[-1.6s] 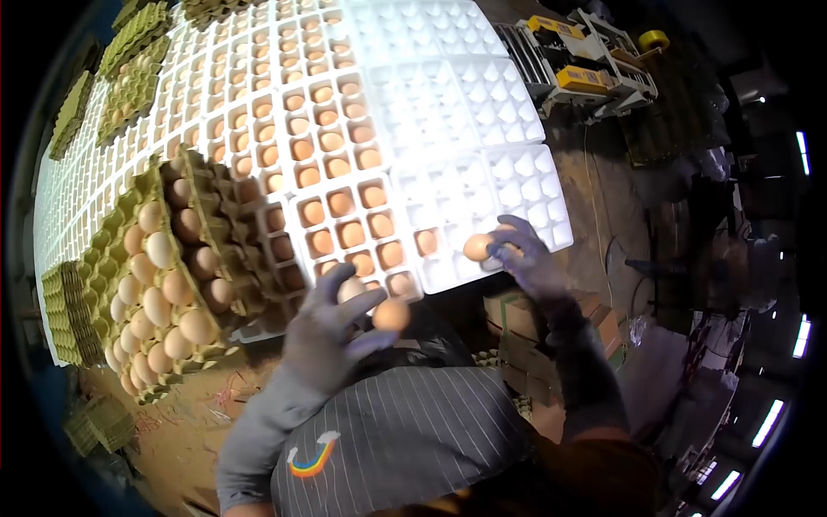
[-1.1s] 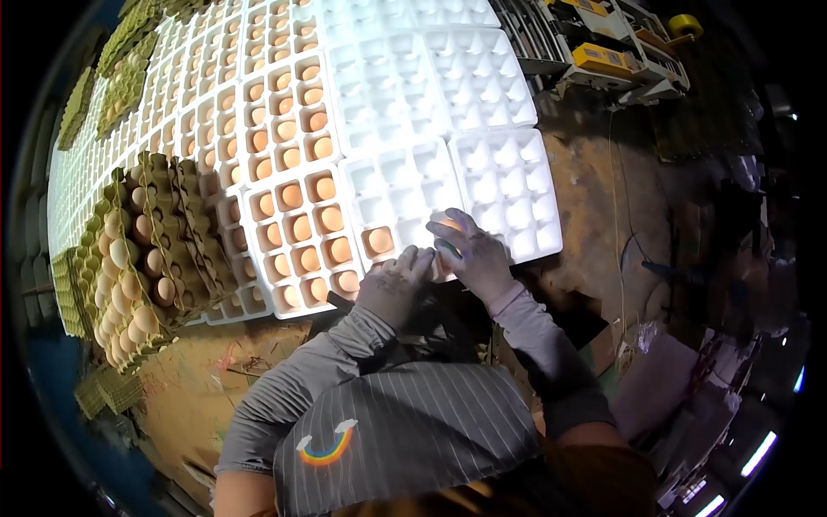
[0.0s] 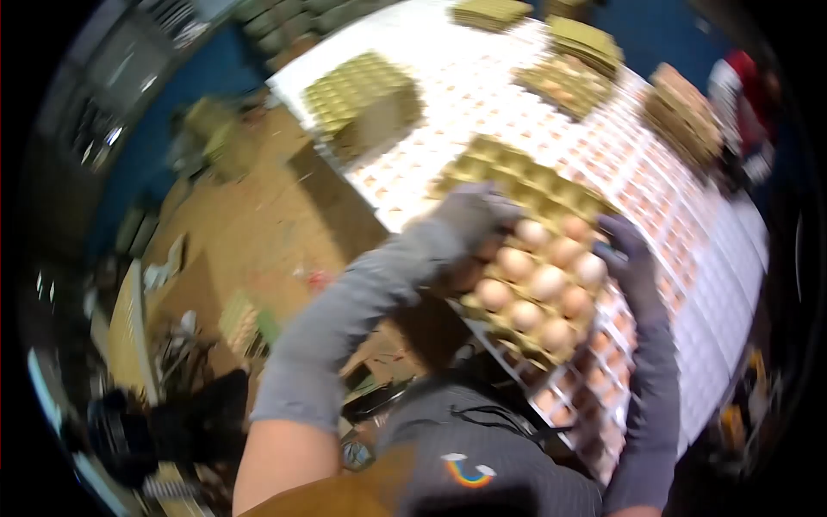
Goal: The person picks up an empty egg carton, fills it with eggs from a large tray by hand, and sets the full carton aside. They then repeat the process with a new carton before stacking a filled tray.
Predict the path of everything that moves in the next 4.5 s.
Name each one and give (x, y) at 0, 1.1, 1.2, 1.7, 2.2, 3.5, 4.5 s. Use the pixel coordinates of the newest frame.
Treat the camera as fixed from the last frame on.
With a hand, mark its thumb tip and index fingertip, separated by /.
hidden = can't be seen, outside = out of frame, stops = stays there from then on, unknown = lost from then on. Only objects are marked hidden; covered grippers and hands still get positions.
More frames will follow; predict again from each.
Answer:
handful of eggs: (488, 239) (535, 237) (533, 236) (566, 240) (637, 411) hidden hidden
handful of eggs: (602, 235) (609, 221) (644, 229) (645, 297) (663, 443) hidden hidden
handful of eggs: hidden hidden hidden hidden hidden (511, 247) (449, 210)
handful of eggs: hidden hidden hidden hidden hidden (570, 291) (536, 240)
left hand: (514, 222)/(520, 205) (537, 249)/(540, 220) (533, 252)/(539, 226) (552, 257)/(569, 235) (623, 429)/(643, 406) (553, 372)/(577, 358) (449, 223)/(462, 201)
right hand: (599, 247)/(603, 221) (610, 210)/(603, 206) (649, 224)/(635, 199) (669, 276)/(634, 274) (655, 443)/(668, 435) (641, 359)/(654, 335) (525, 260)/(529, 237)

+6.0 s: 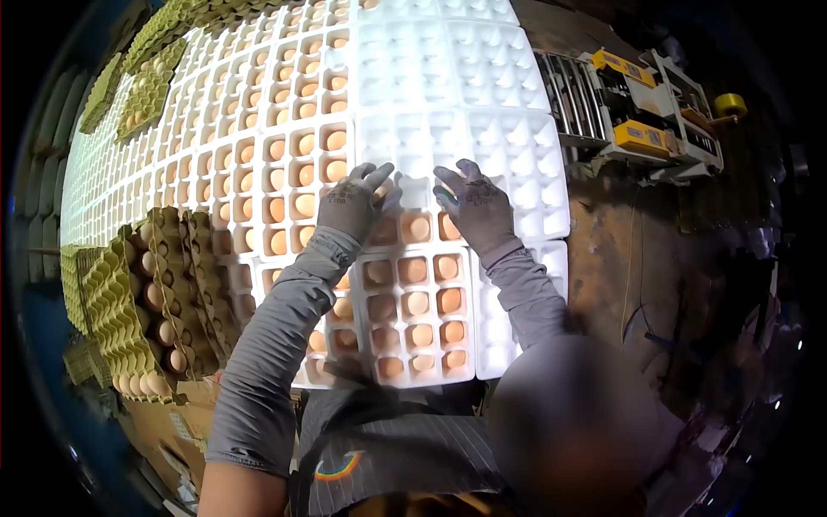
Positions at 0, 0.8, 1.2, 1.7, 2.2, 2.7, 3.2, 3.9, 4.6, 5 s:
green pulp egg tray: (119, 317) (119, 317) (119, 317) (119, 317) (119, 317) (119, 317) (119, 317) (119, 317) (128, 318) (51, 286)
handful of eggs: (125, 384) (125, 384) (127, 382) (129, 381) (123, 377) (234, 362) (395, 142) hidden hidden hidden
handful of eggs: (150, 384) (150, 384) (147, 383) (120, 388) (125, 388) (303, 344) (450, 144) hidden hidden hidden
left hand: (391, 189)/(392, 165) (207, 422)/(189, 408) (128, 390)/(111, 369) (135, 399)/(116, 372) (131, 398)/(113, 372) (186, 355)/(237, 327) (408, 155)/(404, 122) (345, 145)/(334, 116) (98, 371)/(94, 359) (64, 380)/(59, 383)
right hand: (441, 192)/(441, 171) (202, 369)/(175, 342) (147, 393)/(132, 367) (118, 398)/(114, 373) (120, 404)/(117, 377) (292, 338)/(294, 312) (442, 141)/(446, 121) (428, 122)/(425, 96) (150, 384)/(135, 334) (78, 384)/(65, 344)

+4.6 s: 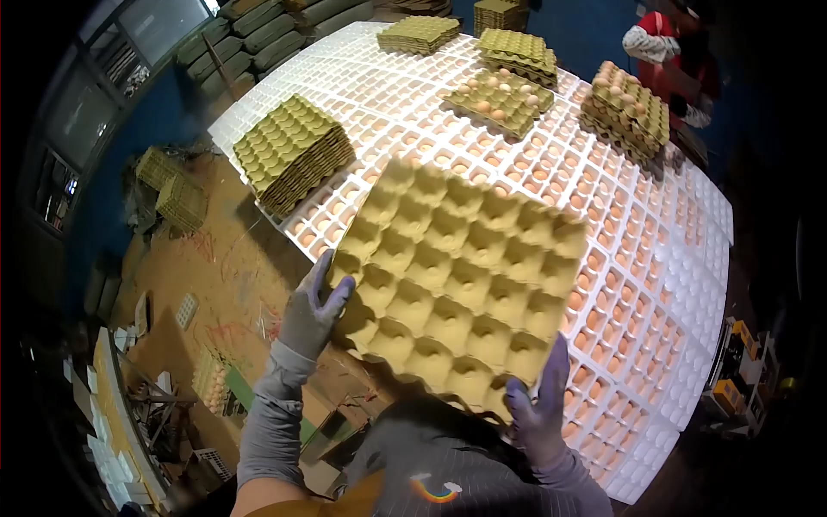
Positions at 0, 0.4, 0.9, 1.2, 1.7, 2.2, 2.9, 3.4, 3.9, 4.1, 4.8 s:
green pulp egg tray: (455, 284) (339, 118) (281, 137) stops
handful of eggs: hidden hidden (419, 215) (419, 215) (402, 210) (403, 249) (596, 455) (625, 471) hidden hidden hidden
handful of eggs: hidden hidden hidden hidden (445, 206) (430, 255) (611, 465) (646, 495) (661, 481) (654, 482) hidden
left hand: (347, 279)/(327, 251) (278, 221)/(231, 199) (253, 172)/(238, 160) (385, 183)/(397, 159) (409, 210)/(418, 202) (392, 267)/(407, 240) (587, 478)/(601, 452) (618, 485)/(634, 476) (649, 474)/(667, 457) (636, 476)/(656, 458) (473, 244)/(491, 219)
right hand: (508, 385)/(542, 335) (341, 272)/(381, 214) (429, 351)/(436, 297) (453, 239)/(459, 218) (446, 212)/(455, 204) (426, 265)/(434, 250) (589, 475)/(607, 455) (630, 498)/(644, 489) (651, 482)/(668, 470) (646, 481)/(652, 473) (572, 279)/(577, 255)

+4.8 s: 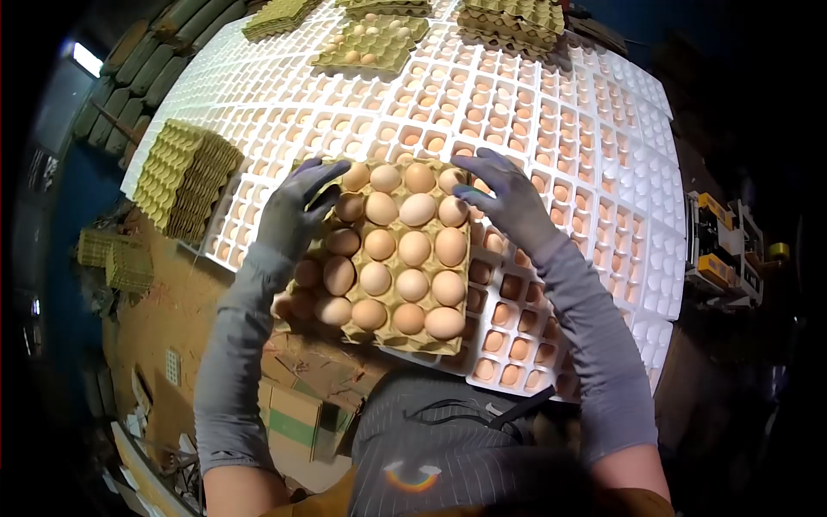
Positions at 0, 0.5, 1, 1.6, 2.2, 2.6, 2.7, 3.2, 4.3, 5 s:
handful of eggs: (329, 185) (330, 168) (303, 155) (442, 276) (644, 329) hidden hidden hidden hidden hidden
handful of eggs: (455, 182) (425, 152) (451, 190) (587, 299) (674, 354) (678, 336) (677, 340) hidden hidden hidden
handful of eggs: hidden hidden hidden hidden hidden hidden hidden hidden (329, 230) (362, 202)
handful of eggs: hidden hidden hidden hidden hidden hidden hidden (468, 226) (423, 223) (532, 269)
left hand: (337, 198)/(346, 165) (348, 146)/(356, 153) (306, 136)/(330, 126) (452, 283)/(461, 247) (640, 349)/(652, 335) (667, 327)/(682, 306) (666, 330)/(680, 308) (556, 357)/(569, 325) (339, 243)/(341, 222) (365, 221)/(378, 205)
right hand: (465, 196)/(463, 168) (424, 148)/(432, 148) (452, 215)/(460, 190) (599, 289)/(565, 279) (658, 360)/(666, 347) (675, 331)/(683, 317) (677, 337)/(683, 326) (651, 306)/(654, 288) (418, 247)/(418, 217) (536, 287)/(525, 222)

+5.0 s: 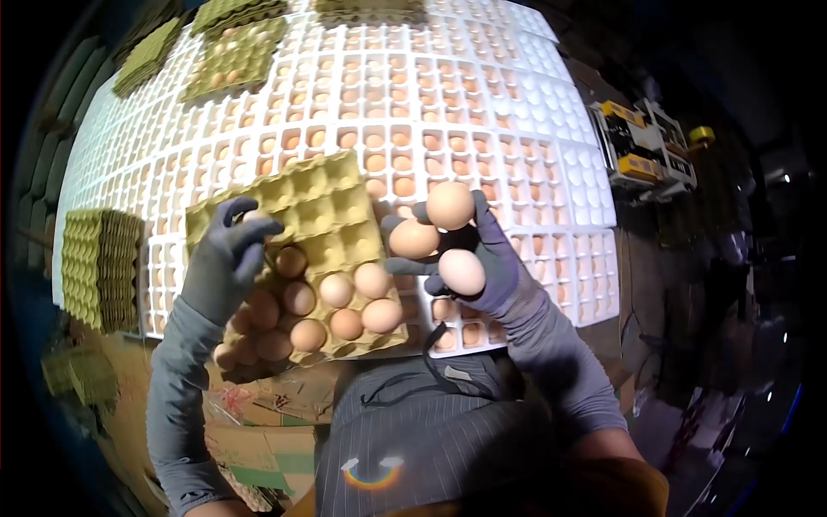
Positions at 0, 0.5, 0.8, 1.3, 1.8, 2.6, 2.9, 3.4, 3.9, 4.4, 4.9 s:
handful of eggs: (256, 230) (420, 197) (587, 205) (593, 187) hidden hidden hidden hidden hidden hidden hidden
handful of eggs: (442, 239) (599, 250) (615, 213) (608, 190) hidden hidden hidden hidden hidden hidden hidden
handful of eggs: hidden hidden hidden hidden hidden (217, 327) (173, 318) (207, 317) (252, 290) (578, 183) (573, 156)
handful of eggs: hidden hidden hidden hidden hidden (363, 281) (351, 252) (304, 284) (409, 273) (595, 217) (603, 176)
left hand: (265, 248)/(272, 226) (418, 216)/(415, 176) (591, 221)/(591, 202) (597, 187)/(603, 167) (578, 289)/(579, 263) (222, 343)/(214, 308) (156, 317)/(171, 299) (205, 314)/(208, 296) (260, 321)/(254, 281) (579, 210)/(584, 175) (575, 158)/(576, 144)
right hand: (449, 261)/(421, 191) (606, 247)/(599, 239) (609, 221)/(615, 207) (606, 190)/(608, 176) (607, 198)/(610, 186) (370, 294)/(350, 262) (334, 237)/(331, 236) (297, 302)/(284, 283) (423, 214)/(378, 261) (587, 228)/(595, 210) (598, 173)/(598, 162)

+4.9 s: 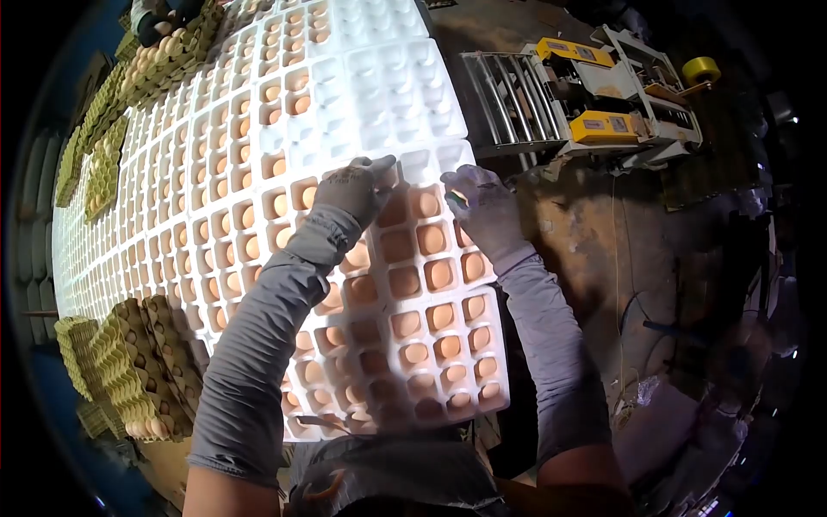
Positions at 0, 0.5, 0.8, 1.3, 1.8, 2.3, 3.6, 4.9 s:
green pulp egg tray: (127, 372) (127, 372) (127, 372) (127, 372) (127, 372) (127, 372) (127, 372) (102, 356)
handful of eggs: (143, 425) (143, 425) (143, 425) (136, 426) (137, 427) (146, 416) (303, 124) hidden
handful of eggs: (154, 427) (154, 427) (154, 427) (158, 428) (141, 427) (134, 427) (328, 122) hidden
left hand: (387, 183)/(391, 154) (380, 216)/(370, 174) (316, 439)/(317, 418) (129, 434)/(114, 421) (125, 437)/(118, 422) (146, 439)/(128, 422) (304, 128)/(299, 100) (96, 438)/(87, 443)
right hand: (449, 192)/(445, 173) (472, 174)/(478, 149) (424, 193)/(432, 163) (161, 438)/(140, 422) (140, 441)/(133, 418) (125, 437)/(125, 421) (319, 117)/(314, 102) (118, 423)/(116, 403)

